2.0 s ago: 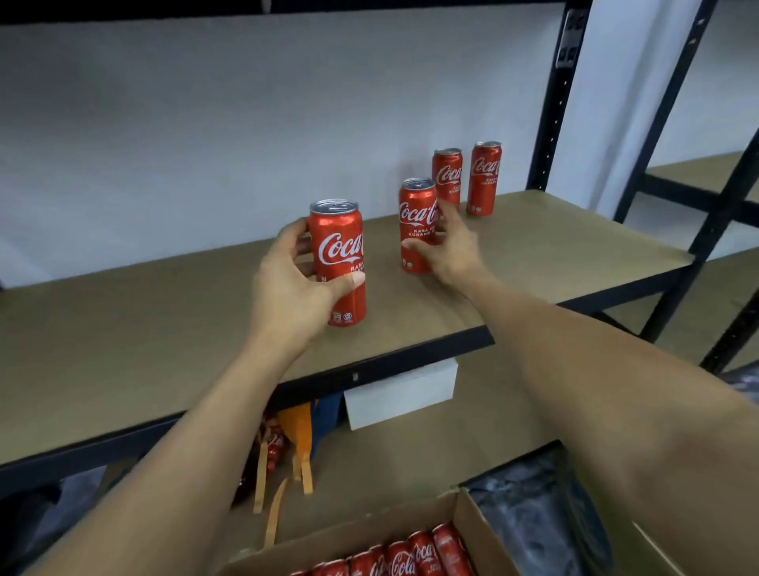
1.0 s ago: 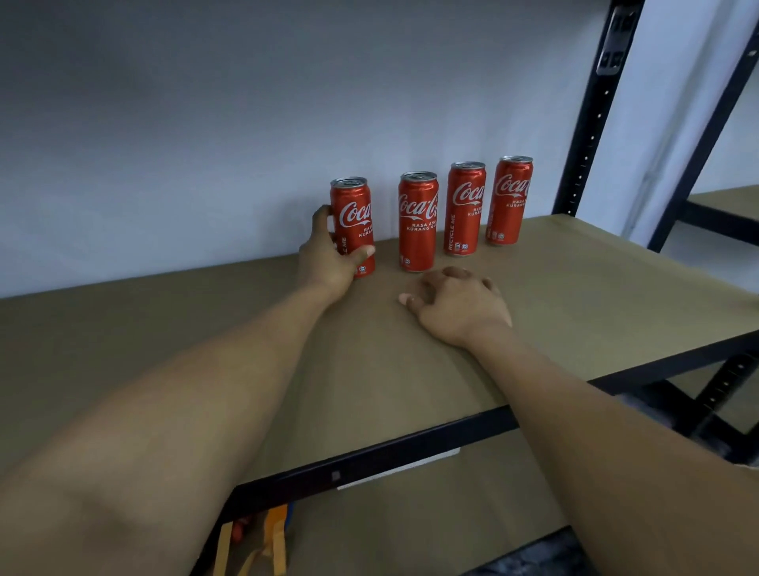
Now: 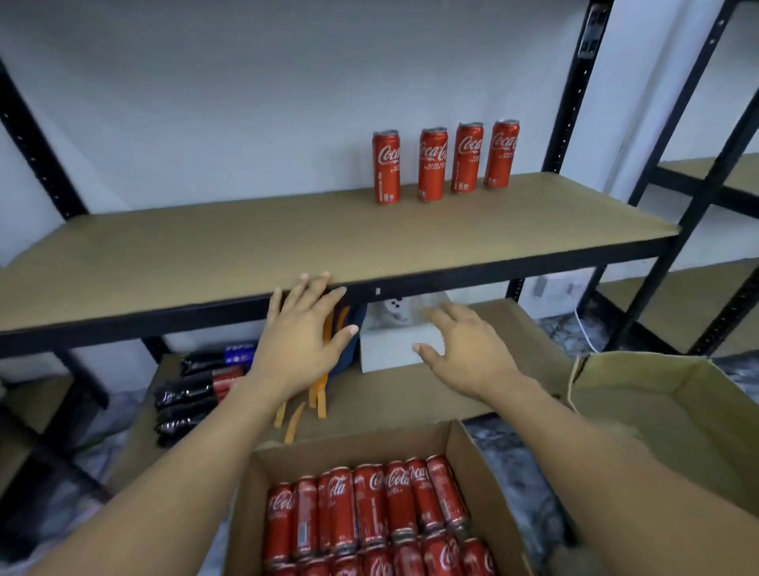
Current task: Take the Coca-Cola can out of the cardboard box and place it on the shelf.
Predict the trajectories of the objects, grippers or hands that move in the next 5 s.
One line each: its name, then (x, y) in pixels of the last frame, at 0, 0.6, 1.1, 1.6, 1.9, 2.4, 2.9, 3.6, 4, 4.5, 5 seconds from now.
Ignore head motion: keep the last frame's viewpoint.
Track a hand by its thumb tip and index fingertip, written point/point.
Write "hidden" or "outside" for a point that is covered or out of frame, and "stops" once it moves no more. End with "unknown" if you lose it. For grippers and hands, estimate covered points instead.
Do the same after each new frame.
red Coca-Cola can: (342, 508) (342, 508) (338, 495) (337, 491) (341, 476) (330, 441) (280, 412) (225, 253) (252, 192) (270, 175) (271, 177)
red Coca-Cola can: (400, 499) (400, 499) (395, 492) (393, 489) (396, 470) (409, 402) (381, 217) (333, 186) (334, 179) stops
left hand: (355, 323)/(343, 285) (334, 520)/(323, 503) (351, 496)/(332, 486) (357, 492)/(333, 476) (357, 497)/(335, 459) (353, 463)/(326, 414) (309, 431)/(278, 369) (265, 279)/(227, 217) (277, 203)/(240, 158) (290, 184)/(259, 154) (281, 232)/(262, 224)
right hand: (417, 342)/(424, 305) (401, 524)/(410, 485) (388, 510)/(411, 487) (383, 508)/(408, 485) (393, 509)/(406, 468) (401, 434)/(420, 378) (363, 250)/(396, 195) (320, 213)/(349, 174) (320, 206)/(347, 167) (321, 204)/(346, 165) (315, 234)/(335, 221)

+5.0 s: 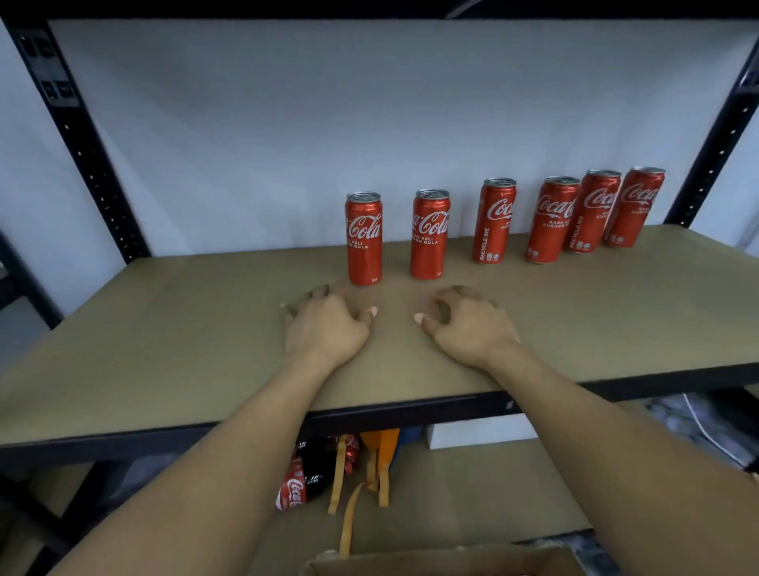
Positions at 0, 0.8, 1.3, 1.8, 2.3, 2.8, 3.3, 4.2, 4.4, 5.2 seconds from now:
red Coca-Cola can: hidden outside outside outside outside outside (228, 572) (236, 519) (210, 451) (254, 244)
red Coca-Cola can: hidden outside outside outside outside (467, 481) (334, 293) (305, 250) stops
left hand: (373, 306)/(346, 291) outside outside outside outside/(373, 575) outside/(331, 526) (272, 561)/(228, 490) (280, 532)/(238, 458) (269, 454)/(215, 377) (275, 245)/(236, 215)
right hand: (417, 312)/(435, 291) outside unknown

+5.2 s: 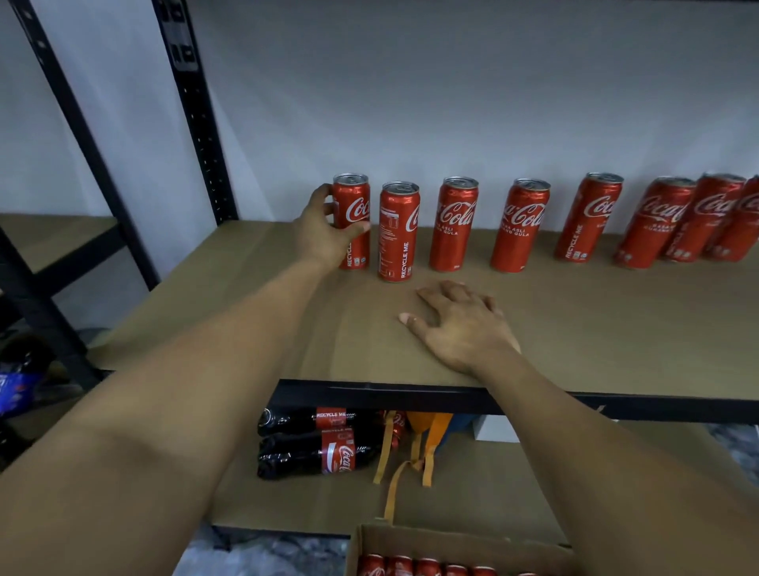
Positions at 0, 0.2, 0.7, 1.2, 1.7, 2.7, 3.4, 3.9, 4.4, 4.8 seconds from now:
red Coca-Cola can: hidden hidden hidden outside outside outside outside (234, 540) (213, 515) (232, 497)
red Coca-Cola can: hidden hidden hidden outside outside outside (539, 352) (341, 273) (318, 239) (313, 240)
left hand: (370, 223)/(334, 189) (368, 217)/(333, 184) (364, 301)/(347, 289) (400, 482)/(373, 418) outside outside (392, 568)/(350, 474) (286, 516)/(246, 461) (276, 501)/(216, 466) (281, 490)/(224, 448)
right hand: (406, 310)/(422, 285) (405, 309)/(421, 285) (407, 315)/(421, 292) (478, 530)/(476, 471) outside outside (514, 345)/(543, 281) (321, 281)/(351, 234) (290, 255)/(328, 206) (311, 281)/(352, 234)

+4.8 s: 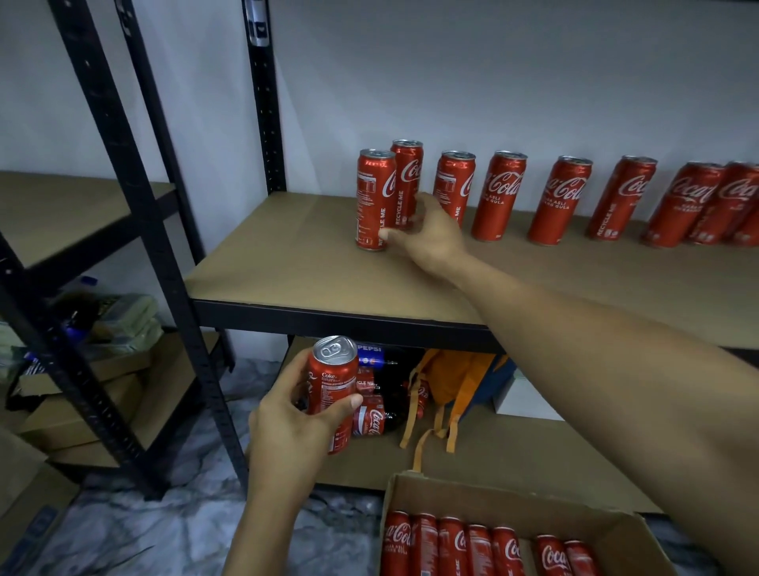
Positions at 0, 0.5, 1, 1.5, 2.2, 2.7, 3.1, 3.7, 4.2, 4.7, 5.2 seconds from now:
red Coca-Cola can: (332, 392) (378, 310) (342, 209) (329, 186) (324, 190) stops
red Coca-Cola can: outside outside outside outside outside outside outside outside outside (529, 502) (488, 458)
red Coca-Cola can: hidden hidden hidden hidden hidden outside outside outside outside (698, 522) (703, 286)
left hand: (362, 400)/(323, 353) (402, 314)/(353, 253) (366, 203)/(317, 164) (350, 189)/(314, 154) (364, 306)/(344, 283) (459, 553)/(439, 516) outside outside outside (560, 537)/(517, 449) (521, 488)/(472, 395)
right hand: (379, 232)/(413, 195) (458, 281)/(464, 263) (454, 277)/(461, 259) (451, 277)/(458, 258) (468, 297)/(466, 276) (576, 573)/(563, 514) outside outside outside (675, 541)/(696, 470) (670, 301)/(718, 254)

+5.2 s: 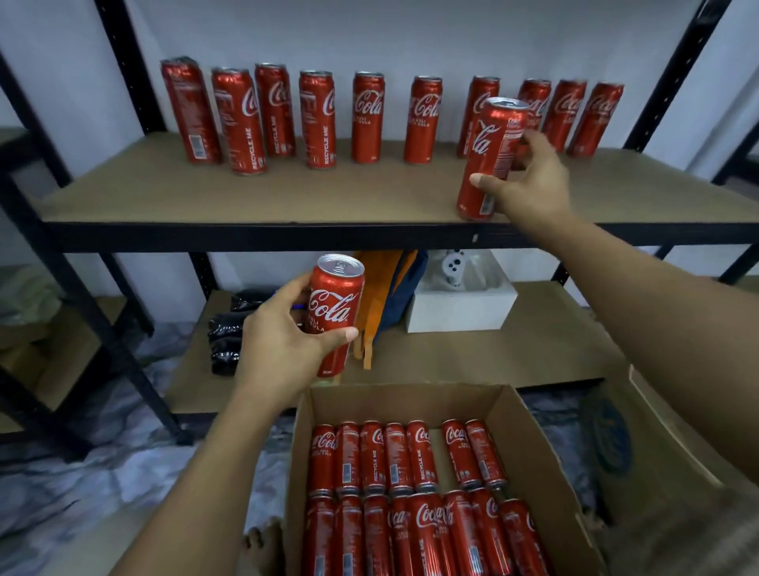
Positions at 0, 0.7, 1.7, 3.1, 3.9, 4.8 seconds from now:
red Coca-Cola can: (332, 314) (276, 286) (375, 122) stops
red Coca-Cola can: (492, 159) (417, 132) stops
left hand: (356, 329)/(318, 267) (299, 301)/(256, 245) (400, 134)/(355, 87) (400, 265)/(377, 227) (348, 529)/(332, 527) (341, 531)/(324, 489)
right hand: (473, 176)/(509, 136) (402, 152)/(437, 110) (489, 198)/(493, 186) (494, 279)/(500, 245) (419, 541)/(432, 519) (416, 542)/(427, 513)

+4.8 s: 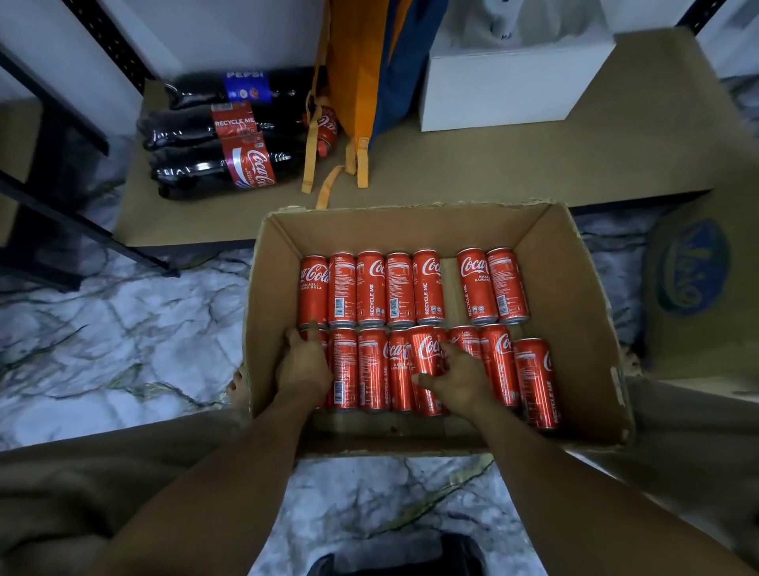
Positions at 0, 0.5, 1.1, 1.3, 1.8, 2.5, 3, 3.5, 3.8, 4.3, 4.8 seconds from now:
red Coca-Cola can: (315, 366) (315, 372) (313, 386) (310, 387) (315, 382) hidden hidden hidden hidden hidden hidden
red Coca-Cola can: (429, 371) (452, 365) (448, 364) (447, 363) (464, 335) hidden hidden outside outside outside outside
left hand: (332, 363)/(313, 324) (330, 368)/(313, 339) (321, 364)/(322, 350) (325, 365)/(323, 349) (354, 370)/(343, 335) outside (322, 2)/outside (327, 2)/outside outside unknown
right hand: (409, 379)/(426, 349) (434, 376)/(453, 345) (432, 373)/(453, 341) (434, 373)/(451, 342) (441, 346)/(462, 304) unknown

